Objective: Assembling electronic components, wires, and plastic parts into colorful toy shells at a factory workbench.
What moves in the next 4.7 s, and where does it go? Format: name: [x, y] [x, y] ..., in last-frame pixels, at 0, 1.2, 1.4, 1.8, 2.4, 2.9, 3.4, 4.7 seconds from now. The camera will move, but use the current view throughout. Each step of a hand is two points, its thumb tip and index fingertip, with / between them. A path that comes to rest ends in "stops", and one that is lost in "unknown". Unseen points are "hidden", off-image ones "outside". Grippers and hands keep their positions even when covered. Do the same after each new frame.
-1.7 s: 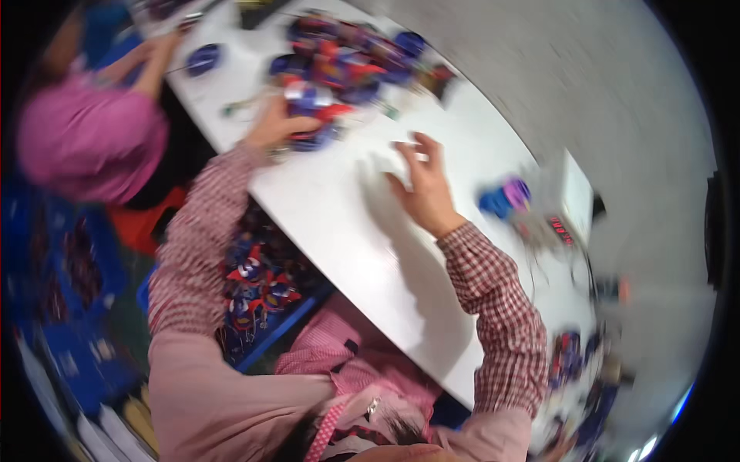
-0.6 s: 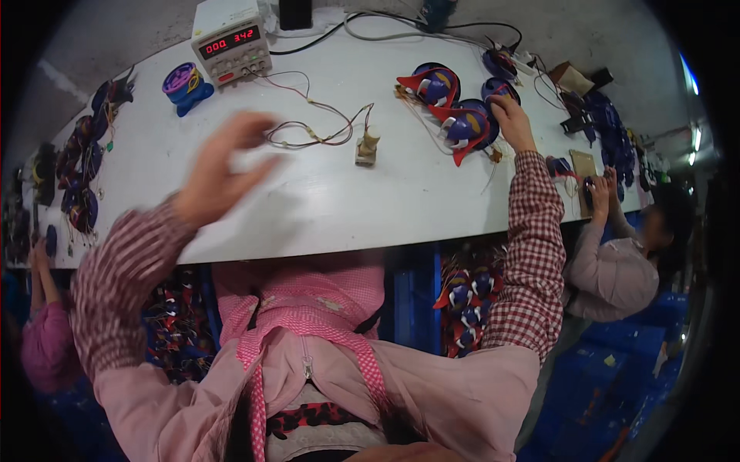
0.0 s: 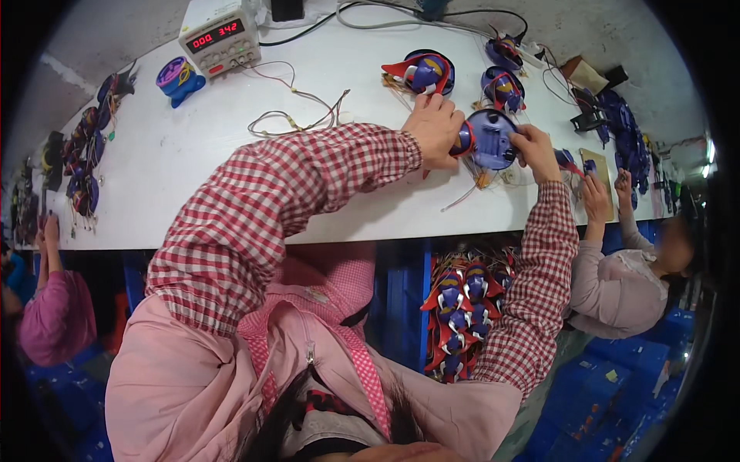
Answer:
purple horned toy head shell with red collar: [460, 140] [241, 286] [210, 248] [146, 205] [168, 162] stops
round purple plastic toy base: [490, 139] [523, 183] [484, 154] [366, 141] [216, 158] [203, 151] stops
wire harness with small circuit boards: [482, 179] [316, 231] [253, 235] [169, 226] [206, 181] [218, 175] [226, 188] [222, 194]
left hand: [451, 161]/[455, 120] [226, 305]/[222, 256] [193, 259]/[189, 210] [145, 226]/[134, 188] [165, 172]/[163, 138] [281, 183]/[284, 157] [278, 193]/[279, 182] [261, 188]/[267, 174]
right hand: [507, 137]/[508, 134] [548, 173]/[546, 160] [531, 149]/[530, 138] [448, 109]/[445, 96] [257, 129]/[264, 131] [306, 189]/[310, 176] [305, 181]/[308, 181] [327, 208]/[333, 206]

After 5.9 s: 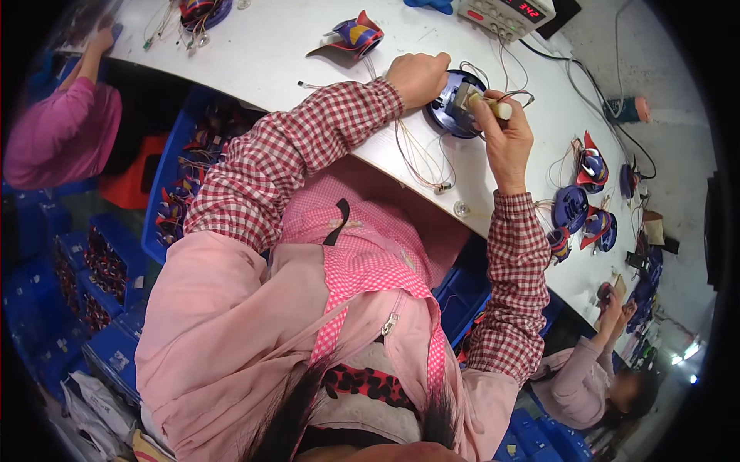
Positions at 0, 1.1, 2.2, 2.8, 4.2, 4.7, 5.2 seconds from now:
wire harness with small circuit boards: hidden [386, 101] [375, 104] [392, 96] [401, 99] [391, 96] [394, 98]
wired battery test plug with tan handle: [482, 105] [457, 94] stops
left hand: [446, 73]/[436, 68] [300, 52]/[297, 40] [297, 139]/[298, 138] [340, 157]/[345, 146] [366, 154]/[366, 155] [351, 159]/[350, 158] [350, 159]/[349, 158]
right hand: [480, 105]/[486, 98] [459, 125]/[471, 107] [384, 97]/[393, 81] [360, 153]/[365, 144] [375, 166]/[377, 159] [363, 171]/[361, 159] [363, 174]/[364, 159]

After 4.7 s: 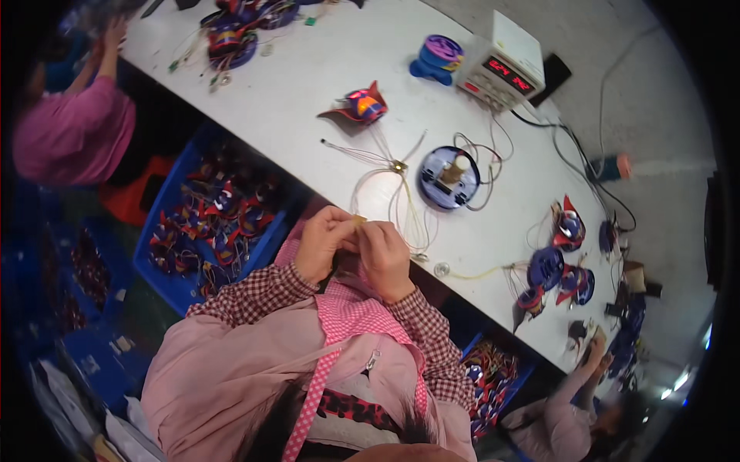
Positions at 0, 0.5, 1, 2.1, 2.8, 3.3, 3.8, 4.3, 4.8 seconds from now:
purple horned toy head shell with red collar: [363, 106] [363, 106] [363, 106] [363, 106] [363, 106] [363, 106] [370, 102] [388, 100] [447, 148]
round purple plastic toy base: [449, 178] [449, 178] [449, 178] [462, 179] [452, 172] [453, 175] [451, 192] stops
wire harness with small circuit boards: [398, 167] [400, 169] [401, 168] hidden hidden hidden [399, 165] [387, 155] [462, 174]
wired battery test plug with tan handle: [452, 172] [452, 172] [452, 172] [458, 186] [517, 240] stops
left hand: [356, 222]/[355, 221] [355, 222]/[353, 221] [354, 222]/[354, 221] [443, 207]/[456, 150] [434, 196]/[447, 144] [439, 192]/[454, 149] [382, 108]/[336, 92] [398, 116]/[363, 89] [446, 162]/[444, 143]
right hand: [365, 235]/[366, 225] [365, 237]/[368, 224] [365, 236]/[367, 226] [451, 181]/[464, 176] [471, 254]/[487, 243] [431, 256]/[439, 251] [416, 142]/[420, 138] [393, 161]/[400, 154] [464, 173]/[469, 176]

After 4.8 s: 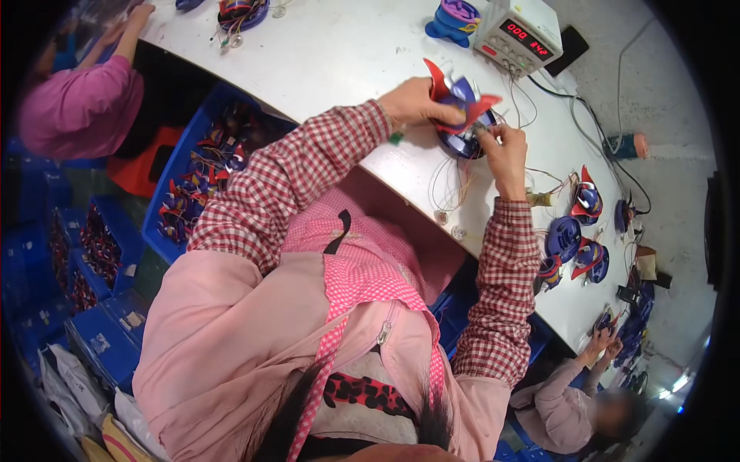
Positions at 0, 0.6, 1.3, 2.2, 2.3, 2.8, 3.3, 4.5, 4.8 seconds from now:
purple horned toy head shell with red collar: [461, 102] [404, 44] outside hidden hidden hidden hidden hidden hidden
round purple plastic toy base: [466, 135] [388, 73] outside hidden hidden hidden hidden hidden hidden
wire harness with small circuit boards: [478, 132] [450, 67] [200, 18] hidden hidden hidden hidden hidden hidden
purple horned toy head shell with red collar: [549, 271] [549, 271] [549, 271] [549, 271] [549, 271] [542, 273] [576, 285] [386, 53] [384, 60]
round purple plastic toy base: [563, 238] [563, 238] [563, 238] [563, 238] [563, 238] [548, 220] [577, 259] [469, 162] [469, 162]
wire harness with small circuit boards: [527, 233] [527, 233] [527, 233] [527, 233] hidden hidden hidden [365, 112] [362, 113]
left hand: [461, 116]/[458, 100] [413, 67]/[415, 35] [207, 10]/outside [413, 92]/[426, 78] [482, 219]/[500, 205] [526, 281]/[555, 262] [546, 315]/[594, 274] [400, 78]/[368, 38] [378, 74]/[351, 34]
right hand: [479, 132]/[484, 135] [466, 72]/[471, 60] [374, 134]/[387, 112] [401, 224]/[433, 201] [539, 239]/[560, 231] [562, 234]/[560, 236] [588, 270]/[582, 270] [483, 200]/[486, 211] [536, 209]/[534, 213]

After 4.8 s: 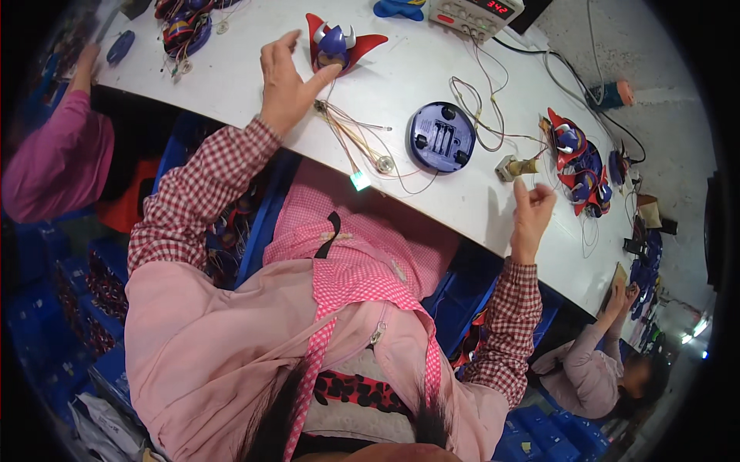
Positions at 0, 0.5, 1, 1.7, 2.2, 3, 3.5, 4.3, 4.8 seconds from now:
wired battery test plug with tan handle: [517, 167] [488, 138] [461, 140] [458, 140] stops
left hand: [331, 64]/[294, 30] [440, 114]/[430, 104] [441, 111]/[436, 106] [439, 100]/[429, 91] [323, 191]/[322, 183] [320, 110]/[322, 95] [327, 104]/[333, 88] [320, 120]/[322, 92] [349, 167]/[352, 170]
right hand: [522, 177]/[522, 180] [496, 135]/[495, 129] [457, 145]/[466, 133] [446, 142]/[457, 133] [353, 187]/[353, 170] [381, 158]/[378, 156] [380, 162]/[377, 157] [380, 160]/[378, 154] [372, 160]/[372, 152]

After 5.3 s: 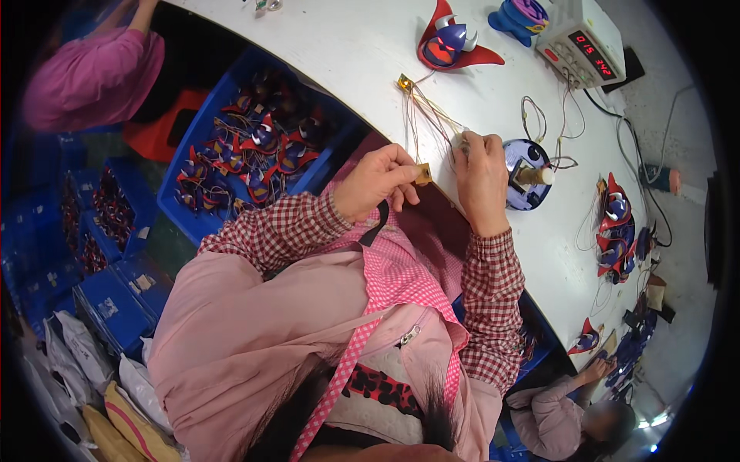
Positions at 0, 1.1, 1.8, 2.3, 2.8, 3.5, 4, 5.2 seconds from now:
purple horned toy head shell with red collar: [447, 45] [447, 45] [447, 45] [447, 45] [447, 45] [447, 45] [447, 45] [536, 180]
round purple plastic toy base: [523, 174] [523, 174] [523, 174] [523, 174] [523, 174] [526, 174] [527, 181] [523, 192]
wired battery test plug with tan handle: [532, 176] [532, 176] [532, 176] [532, 176] [532, 176] [541, 178] [575, 225] [576, 227]
left hand: [415, 169]/[415, 172] [411, 163]/[413, 155] [420, 160]/[420, 151] [429, 155]/[429, 151] [425, 156]/[427, 154] [509, 194]/[536, 143] [500, 175]/[520, 109] [515, 196]/[518, 159]
right hand: [463, 148]/[468, 136] [460, 141]/[467, 135] [457, 141]/[465, 135] [459, 157]/[465, 146] [438, 172]/[443, 167] [522, 167]/[535, 164] [579, 211]/[579, 217] [543, 180]/[553, 185]

